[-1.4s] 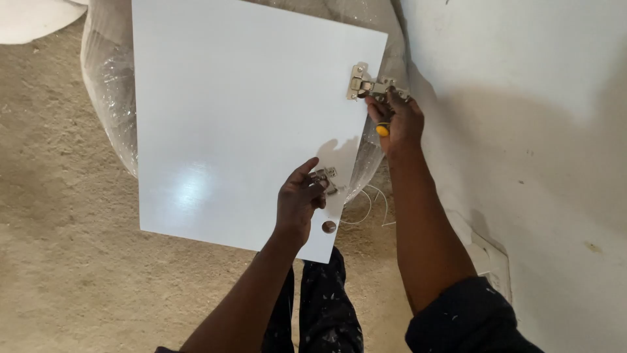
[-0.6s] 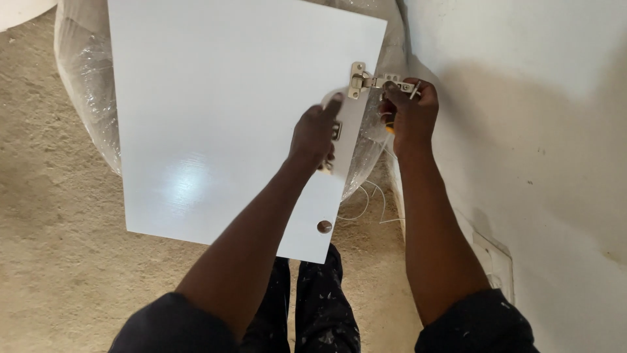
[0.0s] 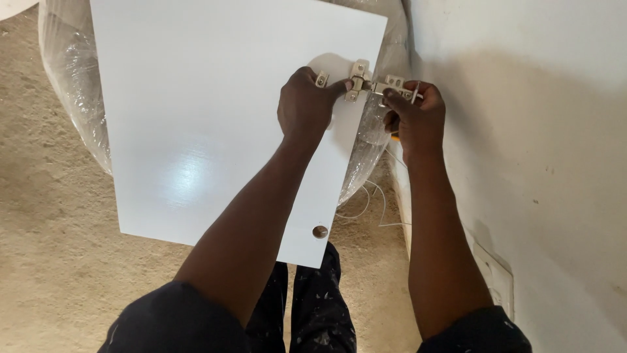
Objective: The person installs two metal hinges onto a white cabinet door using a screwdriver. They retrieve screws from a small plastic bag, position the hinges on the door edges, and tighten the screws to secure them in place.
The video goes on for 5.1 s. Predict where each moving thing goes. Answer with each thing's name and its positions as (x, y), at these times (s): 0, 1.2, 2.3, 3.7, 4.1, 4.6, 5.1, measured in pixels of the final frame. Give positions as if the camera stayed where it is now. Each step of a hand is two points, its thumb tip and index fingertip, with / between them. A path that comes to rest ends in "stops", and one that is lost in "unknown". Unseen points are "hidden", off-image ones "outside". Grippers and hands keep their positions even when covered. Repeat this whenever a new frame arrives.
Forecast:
metal cabinet hinge: (375, 87) (375, 82) (359, 78) hidden hidden hidden outside
metal cabinet hinge: (322, 80) (323, 83) (327, 72) (334, 260) (330, 262) (328, 261) (330, 256)
yellow and black screwdriver: (395, 126) (389, 126) (390, 129) (338, 263) (334, 267) (331, 270) (323, 271)
left hand: (343, 82)/(319, 85) (341, 85)/(321, 86) (341, 82)/(322, 77) (307, 250)/(299, 249) (310, 248)/(298, 249) (310, 240)/(297, 245) (307, 245)/(293, 245)
right hand: (388, 92)/(405, 86) (387, 90)/(402, 84) (380, 93)/(395, 90) (344, 237)/(354, 239) (342, 238)/(349, 242) (333, 242)/(349, 241) (316, 237)/(323, 240)

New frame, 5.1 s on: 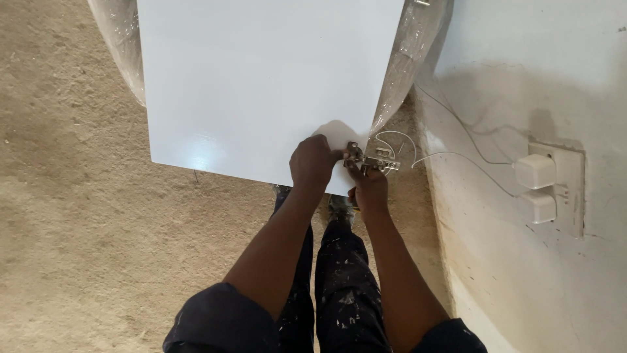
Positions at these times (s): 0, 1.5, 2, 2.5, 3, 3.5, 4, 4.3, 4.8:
metal cabinet hinge: (369, 160) (369, 240) stops
yellow and black screwdriver: (356, 201) (367, 321) outside hidden hidden hidden hidden hidden hidden
left hand: (343, 153)/(328, 156) (235, 334)/(245, 310) outside outside outside outside outside unknown
right hand: (348, 163)/(353, 172) (353, 310)/(353, 302) outside outside outside outside outside unknown

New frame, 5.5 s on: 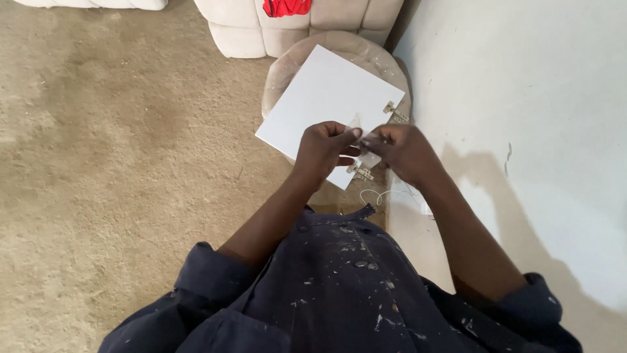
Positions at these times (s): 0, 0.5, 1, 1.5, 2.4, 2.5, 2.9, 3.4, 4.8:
yellow and black screwdriver: (381, 175) (381, 190) (366, 188) (368, 186) (381, 177) (389, 149) (389, 143) (398, 136) hidden
small plastic bag of screws: (364, 144) (362, 164) (350, 156) (350, 157) (361, 145) (363, 141) (367, 139) stops
left hand: (361, 134)/(356, 139) (355, 166)/(351, 165) (349, 154)/(347, 154) (341, 151)/(342, 153) (350, 142)/(352, 144) (354, 141)/(356, 144) (362, 151)/(355, 150) (349, 121)/(349, 133) (358, 132)/(362, 134)
right hand: (362, 143)/(363, 147) (370, 158)/(368, 159) (355, 166)/(355, 171) (355, 153)/(355, 153) (370, 150)/(370, 144) (366, 152)/(373, 146) (373, 148)/(374, 144) (378, 134)/(383, 135) (379, 144)/(379, 145)

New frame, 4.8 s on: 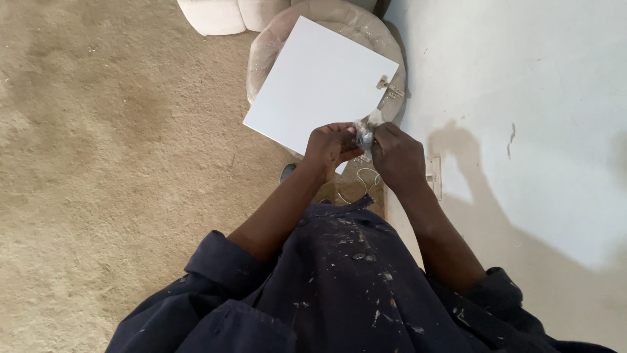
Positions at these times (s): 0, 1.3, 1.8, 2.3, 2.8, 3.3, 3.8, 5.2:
yellow and black screwdriver: hidden (372, 103) (375, 100) (380, 78) (387, 92) (396, 74) (395, 73) (398, 79)
small plastic bag of screws: (365, 132) (351, 97) (345, 93) (336, 92) stops
left hand: (353, 128)/(358, 129) (343, 95)/(344, 94) (338, 86)/(335, 86) (370, 73)/(375, 75) (375, 83)/(377, 85) (382, 80)/(383, 81) (382, 78)/(384, 80) (389, 81)/(391, 82)
right hand: (377, 141)/(377, 142) (370, 86)/(366, 90) (374, 84)/(372, 85) (376, 74)/(377, 70) (385, 87)/(389, 82) (390, 76)/(391, 69) (390, 74)/(392, 69) (395, 80)/(398, 72)

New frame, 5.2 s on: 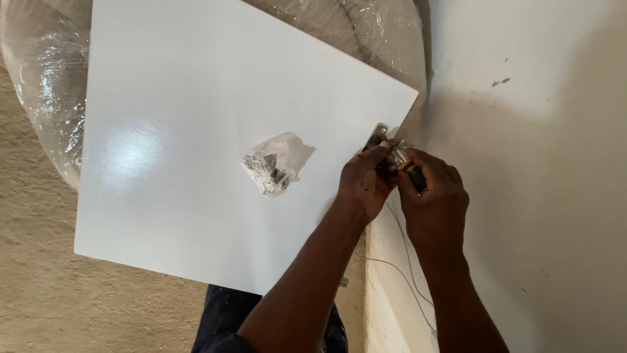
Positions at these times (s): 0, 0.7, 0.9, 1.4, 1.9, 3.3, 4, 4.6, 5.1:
yellow and black screwdriver: (412, 174) (400, 145) (401, 140) (394, 135) (399, 138) (394, 136) (391, 131) (387, 133) (375, 133)
small metal screw: (391, 144) (380, 126) stops
left hand: (387, 143)/(392, 145) (352, 161)/(353, 150) (355, 167)/(358, 156) (353, 167)/(360, 161) (370, 170)/(354, 155) (364, 171)/(355, 151) stops
right hand: (404, 172)/(413, 153) (404, 156)/(400, 133) (408, 155)/(401, 127) (404, 147)/(401, 126) (401, 144)/(418, 143) (399, 154)/(408, 119) (395, 139)/(410, 124) (409, 156)/(403, 136) (384, 151)/(398, 134)

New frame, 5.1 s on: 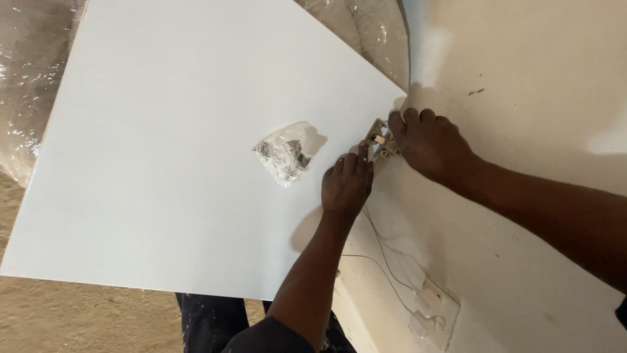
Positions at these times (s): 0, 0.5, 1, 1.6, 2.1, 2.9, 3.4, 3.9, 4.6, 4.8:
yellow and black screwdriver: (389, 125) (398, 128) (388, 125) (404, 134) (394, 134) (391, 129) (399, 129) stops
right hand: (399, 140)/(407, 126) (419, 136)/(421, 126) (405, 143)/(406, 126) (392, 124)/(402, 138) (384, 135)/(402, 151) (397, 136)/(402, 125) (388, 146)/(401, 122) (386, 128)/(404, 145) (410, 141)/(413, 124) (393, 128)/(409, 140)

